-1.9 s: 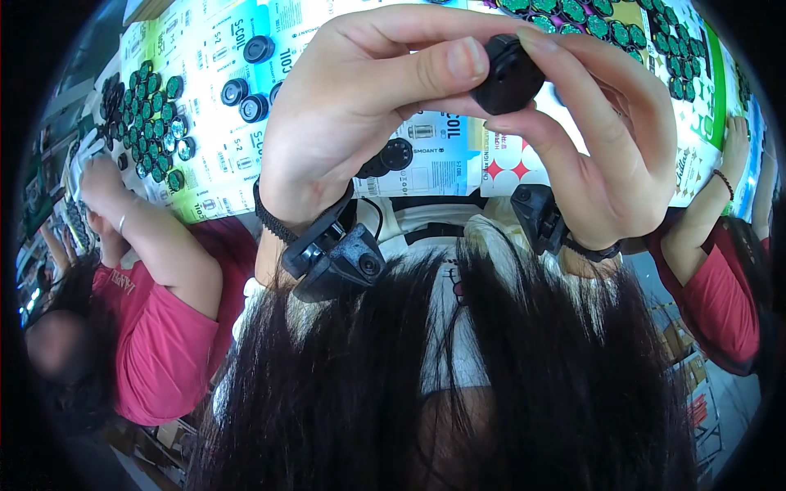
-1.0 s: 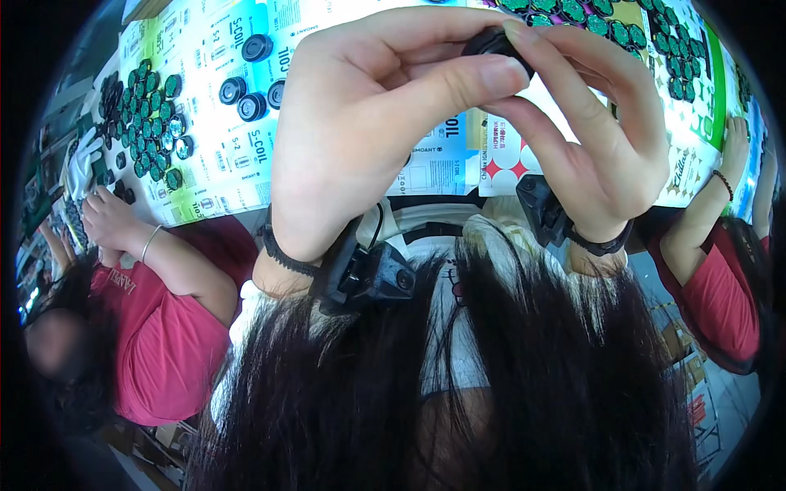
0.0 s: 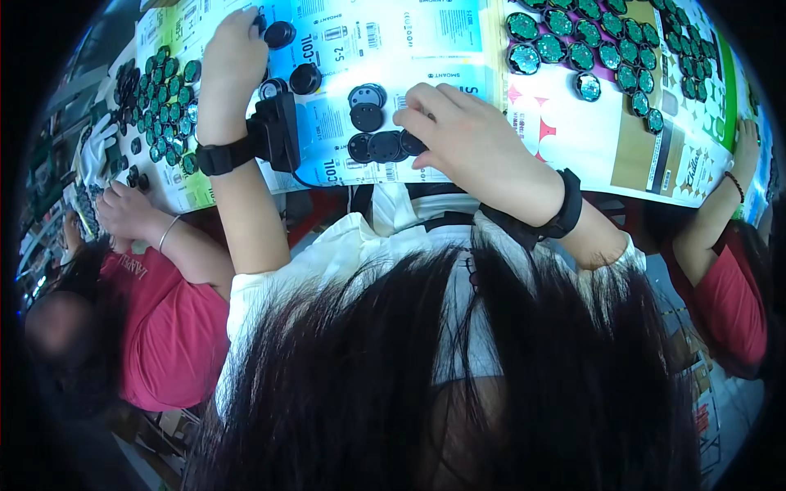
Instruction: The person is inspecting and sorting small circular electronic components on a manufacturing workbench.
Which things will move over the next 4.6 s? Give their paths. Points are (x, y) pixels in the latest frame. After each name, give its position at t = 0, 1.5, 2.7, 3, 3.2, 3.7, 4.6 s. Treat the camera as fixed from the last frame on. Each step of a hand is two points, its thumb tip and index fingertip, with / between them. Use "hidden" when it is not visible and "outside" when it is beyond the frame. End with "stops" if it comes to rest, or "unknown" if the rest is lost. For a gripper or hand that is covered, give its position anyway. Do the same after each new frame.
round black housing with green circuit board: hidden (534, 38) (548, 69) (545, 68) (546, 69) (508, 41) (519, 55)
round black cover: (413, 141) (576, 59) (562, 77) (559, 76) (558, 76) (512, 33) (529, 60)
left hand: (250, 24)/(252, 7) (542, 59)/(548, 15) (510, 59)/(533, 33) (504, 66)/(531, 33) (501, 69)/(524, 36) (490, 39)/(509, 15) (455, 38)/(493, 14)
right hand: (422, 149)/(408, 119) (579, 76)/(587, 33) (535, 114)/(573, 33) (532, 113)/(570, 35) (531, 113)/(565, 36) (503, 57)/(515, 0) (497, 110)/(542, 6)

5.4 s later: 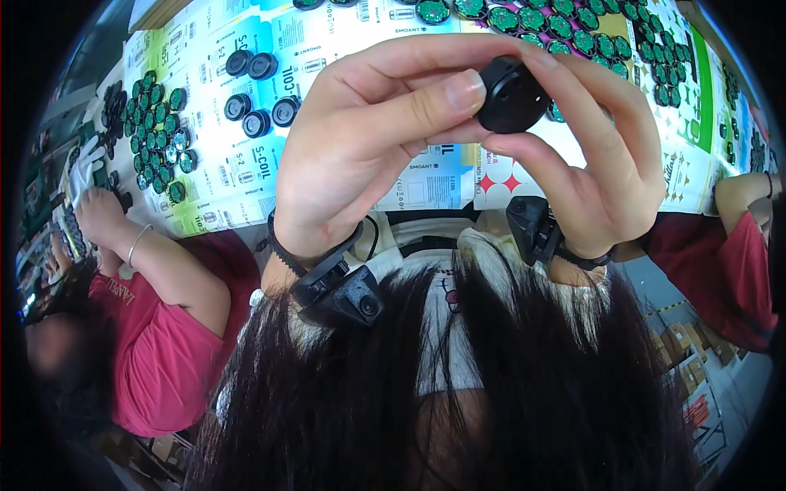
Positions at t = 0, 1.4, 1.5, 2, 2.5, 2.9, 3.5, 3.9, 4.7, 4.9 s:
round black housing with green circuit board: (506, 92) hidden hidden (220, 39) stops
round black cover: (517, 97) hidden hidden (219, 38) stops
round black housing with green circuit board: hidden hidden hidden outside (288, 6) (275, 14) (387, 6) (496, 65) (560, 48) (512, 18)
round black cover: hidden (358, 182) (358, 182) (364, 178) (465, 71) (477, 68) (552, 60) (559, 97) (605, 70) (554, 34)
left hand: (461, 78)/(502, 39) (257, 13)/outside (213, 20)/(222, 5) (319, 3)/outside (293, 2)/outside (286, 20)/(287, 5) (389, 16)/(415, 2) (462, 27)/(473, 24) (499, 48)/(503, 18) (490, 50)/(489, 13)
right hand: (506, 140)/(537, 56) (381, 125)/(378, 69) (373, 172)/(363, 124) (387, 176)/(365, 166) (469, 79)/(472, 68) (487, 78)/(482, 51) (551, 81)/(546, 30) (564, 107)/(579, 36) (547, 85)/outside (528, 75)/(563, 0)

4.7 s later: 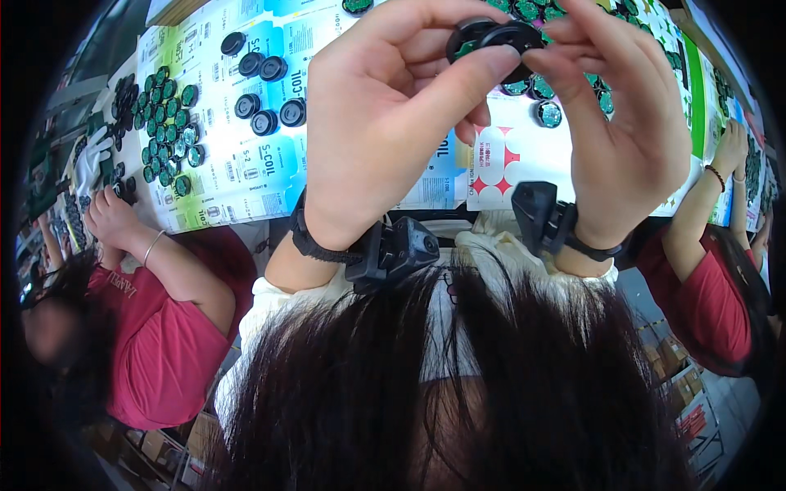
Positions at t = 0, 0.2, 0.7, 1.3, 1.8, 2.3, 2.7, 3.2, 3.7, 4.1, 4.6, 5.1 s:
round black housing with green circuit board: (476, 44) (450, 31) (482, 59) (486, 89) (465, 49) (461, 33) (208, 41) stops
round black cover: (510, 52) (485, 38) (527, 73) (501, 91) (469, 46) (461, 33) (208, 41) stops
pile of round green circuit components: outside outside outside outside outside outside outside outside (435, 16) (420, 15) (441, 49) (441, 49)
small cluster of round green circuit components: (640, 49) (640, 49) (640, 49) (640, 49) (640, 49) (640, 49) (640, 49) (640, 49) (640, 49) (623, 28) (547, 28) (539, 45)
left hand: (465, 54)/(471, 30) (458, 57)/(461, 26) (455, 55)/(485, 31) (464, 76)/(493, 42) (452, 59)/(464, 35) (415, 34)/(440, 19) (212, 44)/(206, 29) (487, 70)/(508, 16) (398, 74)/(416, 19) (416, 53)/outside (366, 10)/outside (359, 14)/(344, 3)
right hand: (508, 82)/(523, 2) (494, 76)/(516, 10) (507, 93)/(533, 21) (495, 130)/(521, 36) (458, 88)/(465, 26) (478, 63)/(487, 6) (580, 89)/(608, 27) unknown

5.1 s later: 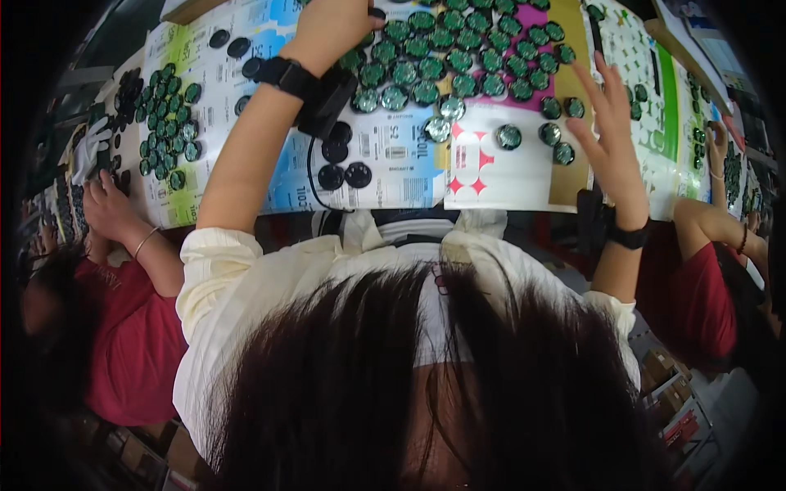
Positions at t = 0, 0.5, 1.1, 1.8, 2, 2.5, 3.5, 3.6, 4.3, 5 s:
round black housing with green circuit board: hidden hidden hidden (379, 77) (381, 81) (442, 99) (452, 114) (452, 114) (448, 116) (265, 99)
round black cover: (357, 176) (357, 176) (386, 144) (440, 118) (451, 106) (462, 108) (457, 118) (458, 118) (451, 117) (267, 100)
left hand: (359, 27)/(346, 15) (370, 18)/(372, 5) (352, 37)/(368, 27) (365, 101)/(365, 85) (386, 92)/(391, 71) (436, 112)/(441, 88) (413, 124)/(449, 83) (411, 125)/(449, 84) (426, 126)/(454, 86) (264, 105)/(270, 78)
right hand: (552, 117)/(563, 60) (376, 194)/(363, 157) (392, 152)/(388, 139) (458, 130)/(451, 110) (468, 120)/(471, 91) (466, 103)/(467, 80) (441, 162)/(463, 81) (443, 161)/(465, 81) (448, 153)/(458, 91) (353, 127)/(339, 79)

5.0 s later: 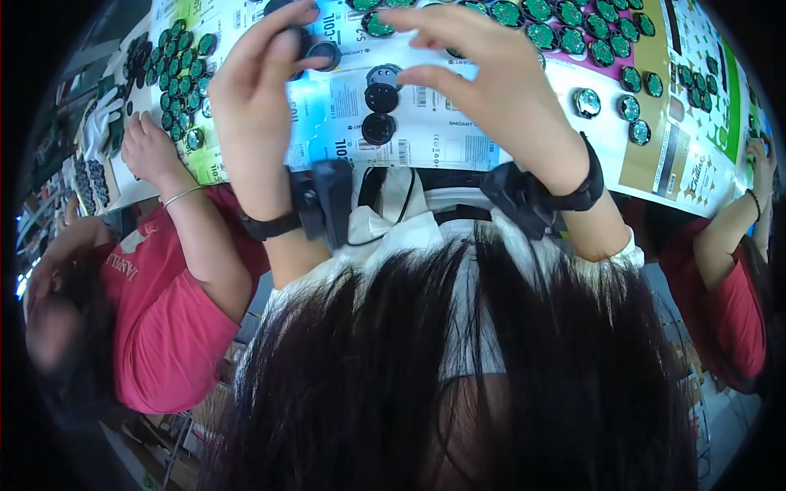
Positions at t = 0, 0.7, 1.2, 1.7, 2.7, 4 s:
round black housing with green circuit board: hidden (367, 26) (468, 36) (472, 24) (489, 42) (485, 39)
round black cover: (382, 98) (434, 82) (504, 62) (514, 43) (524, 55) (492, 38)
left hand: (291, 42)/(299, 13) (356, 29)/(340, 13) (461, 51)/(476, 16) (476, 39)/outside (435, 13)/(475, 3) (469, 44)/(477, 12)
right hand: (409, 69)/(391, 8) (435, 82)/(423, 69) (529, 52)/(521, 26) (500, 76)/(512, 2) (513, 90)/(530, 11) (481, 68)/outside

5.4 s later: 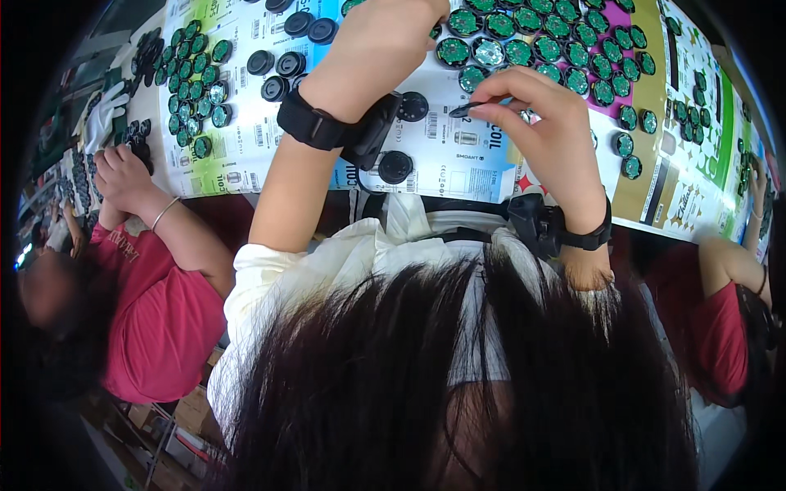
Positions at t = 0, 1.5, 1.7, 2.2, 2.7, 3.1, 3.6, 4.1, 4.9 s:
round black housing with green circuit board: (434, 28) (512, 89) (514, 93) (523, 103) (523, 102) (507, 91) (461, 69) hidden hidden
round black cover: (467, 109) (532, 107) (531, 115) (535, 110) (533, 109) (510, 87) (463, 58) hidden hidden
round black cover: (411, 107) hidden hidden hidden hidden hidden hidden (403, 110) (498, 87)
left hand: (428, 36)/(435, 15) (492, 87)/(511, 46) (451, 99)/(481, 51) (506, 111)/(528, 73) (492, 101)/(516, 74) (512, 102)/(518, 72) (450, 65)/(469, 43) outside (399, 35)/(417, 14)
right hand: (479, 115)/(480, 99) (520, 143)/(544, 66) (514, 147)/(542, 69) (515, 149)/(539, 69) (511, 143)/(531, 64) (504, 120)/(508, 63) (475, 77)/(465, 32) (413, 122)/(397, 97) (500, 97)/(497, 59)

